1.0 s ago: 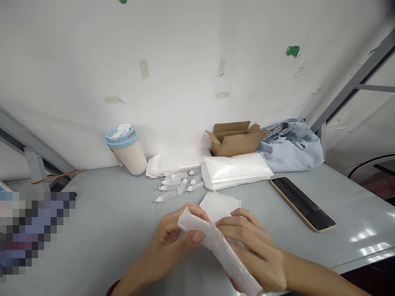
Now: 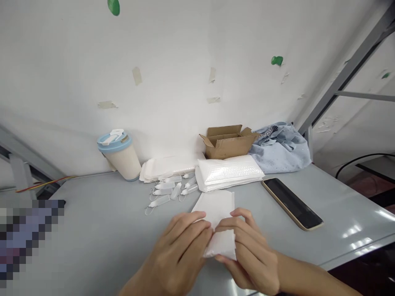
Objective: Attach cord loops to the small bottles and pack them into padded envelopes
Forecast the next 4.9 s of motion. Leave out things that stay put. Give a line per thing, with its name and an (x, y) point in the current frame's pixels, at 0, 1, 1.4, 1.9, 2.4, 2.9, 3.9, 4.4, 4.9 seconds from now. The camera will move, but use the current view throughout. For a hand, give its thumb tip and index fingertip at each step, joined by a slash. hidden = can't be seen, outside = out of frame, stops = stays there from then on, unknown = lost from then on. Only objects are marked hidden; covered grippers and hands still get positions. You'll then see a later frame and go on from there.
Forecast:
white padded envelope: (217, 220) (231, 164) stops
white padded envelope: (170, 168) (170, 168) (170, 168) (170, 168) (170, 168) (170, 168) (170, 168) (180, 163) (181, 155)
left hand: (202, 245)/(215, 232) (211, 162)/(210, 168) (206, 163)/(202, 167) (209, 165)/(199, 166) (209, 168)/(212, 169) (208, 171)/(206, 179) (173, 173)/(174, 178) (171, 169)/(174, 174) (168, 163)/(171, 165)
right hand: (224, 251)/(226, 258) (235, 172)/(227, 161) (231, 177)/(228, 160) (232, 178)/(228, 161) (229, 181)/(228, 160) (230, 187)/(227, 160) (233, 177)/(228, 163) stops

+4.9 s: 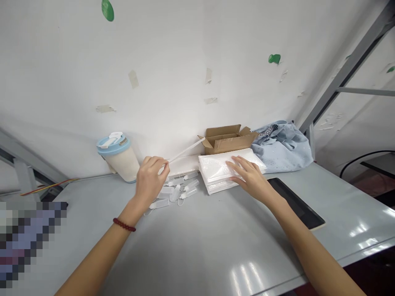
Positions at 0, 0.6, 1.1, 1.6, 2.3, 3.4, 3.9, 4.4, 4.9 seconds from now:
white padded envelope: (176, 157) (180, 186) (162, 191) (207, 219) (209, 217) (211, 216) stops
small clear bottle with cord loop: hidden hidden hidden (157, 193) (157, 193) (157, 193) (161, 196) (164, 208) hidden
left hand: (166, 165)/(169, 166) (163, 192)/(162, 185) (159, 192)/(160, 197) (187, 225)/(187, 230) (150, 211)/(155, 209) (183, 216)/(188, 225) (159, 195)/(162, 190) (167, 203)/(166, 204) (182, 210)/(189, 214)
right hand: (231, 176)/(226, 161) (227, 189)/(212, 181) (215, 203)/(196, 191) (205, 240)/(184, 211) (207, 222)/(193, 205) (208, 222)/(193, 204) (208, 224)/(194, 203) (212, 222)/(194, 202) (213, 225)/(192, 207)

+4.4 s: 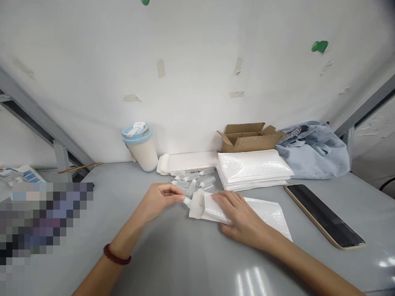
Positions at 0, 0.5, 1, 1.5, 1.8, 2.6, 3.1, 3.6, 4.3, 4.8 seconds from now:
white padded envelope: (241, 215) (242, 217) (243, 217) (243, 218) (244, 218) (243, 217) (245, 220) (246, 216) (276, 167) (259, 157)
small clear bottle with cord loop: (191, 188) (191, 188) (192, 188) (192, 210) hidden hidden hidden hidden hidden hidden
left hand: (185, 197)/(184, 197) (199, 205)/(206, 210) (188, 193)/(189, 193) (186, 209)/(185, 215) (201, 216)/(203, 227) (200, 213)/(192, 225) (209, 215)/(205, 230) (202, 217)/(208, 220) (235, 175)/(229, 188) (239, 159)/(228, 166)
right hand: (229, 222)/(211, 199) (231, 225)/(210, 203) (231, 225)/(211, 203) (230, 224)/(211, 202) (230, 225)/(210, 205) (225, 223)/(209, 206) (215, 235)/(207, 224) (218, 233)/(208, 226) (244, 192)/(243, 177) (271, 170)/(254, 161)

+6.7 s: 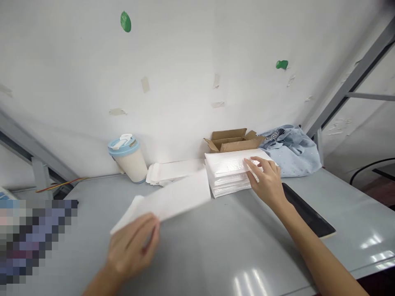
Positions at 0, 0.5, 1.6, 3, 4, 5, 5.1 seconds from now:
white padded envelope: (165, 202) (185, 240) (219, 226) (219, 225) (218, 221) (222, 216) (221, 216)
small clear bottle with cord loop: (166, 199) (166, 199) (166, 199) (166, 199) (166, 199) (176, 203) (181, 205)
left hand: (156, 228)/(161, 225) (145, 223)/(142, 212) (186, 215)/(185, 221) (186, 215)/(185, 221) (195, 224)/(186, 233) (170, 199)/(167, 198) (175, 201)/(173, 203)
right hand: (249, 170)/(243, 160) (243, 177)/(236, 163) (254, 171)/(245, 162) (254, 156)/(246, 151) (210, 239)/(192, 211) (211, 222)/(200, 204) (210, 223)/(199, 205)

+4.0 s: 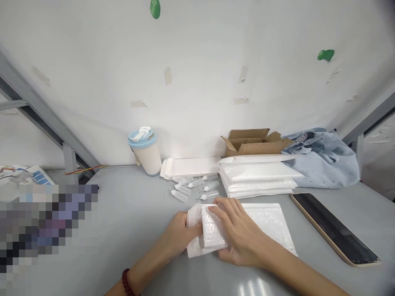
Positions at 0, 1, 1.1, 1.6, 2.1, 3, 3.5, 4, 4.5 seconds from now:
white padded envelope: (242, 229) (244, 224) (243, 224) (245, 226) (244, 224) (244, 223) (247, 231) (248, 231) (250, 231)
small clear bottle with cord loop: (180, 196) (191, 201) (196, 205) hidden hidden hidden hidden hidden hidden
left hand: (210, 226)/(200, 233) (186, 197)/(182, 195) (191, 199)/(187, 200) (196, 209)/(208, 223) (177, 202)/(188, 195) (174, 190)/(171, 184) (197, 211)/(199, 209) (195, 218)/(199, 222) (208, 239)/(211, 259)
right hand: (224, 244)/(207, 211) (227, 226)/(215, 206) (226, 227)/(214, 206) (226, 229)/(213, 209) (226, 227)/(214, 207) (225, 225)/(216, 203) (225, 235)/(210, 210) (227, 240)/(210, 212) (223, 236)/(207, 214)

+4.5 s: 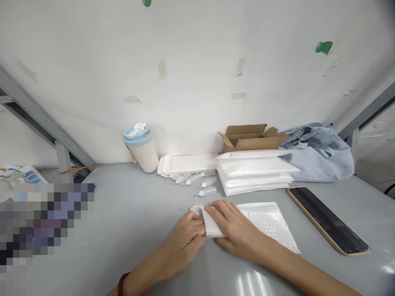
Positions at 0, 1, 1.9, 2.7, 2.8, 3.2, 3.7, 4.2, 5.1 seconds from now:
white padded envelope: (247, 225) (229, 227) (241, 218) (273, 210) stops
white padded envelope: (187, 164) (187, 164) (187, 164) (187, 164) (187, 164) (187, 164) (187, 164) (192, 162) (196, 182)
left hand: (205, 234)/(208, 254) (199, 224)/(195, 230) (192, 227)/(207, 222) (233, 222)/(223, 219) (232, 219)/(222, 216) (204, 186)/(206, 188) (186, 169)/(186, 173) (178, 163)/(181, 169) (178, 206)/(183, 211)
right hand: (220, 230)/(204, 210) (215, 238)/(200, 224) (214, 227)/(208, 225) (229, 213)/(235, 227) (228, 214)/(234, 227) (223, 210)/(231, 223) (220, 212)/(227, 223) (219, 212)/(227, 223) (229, 203)/(229, 210)

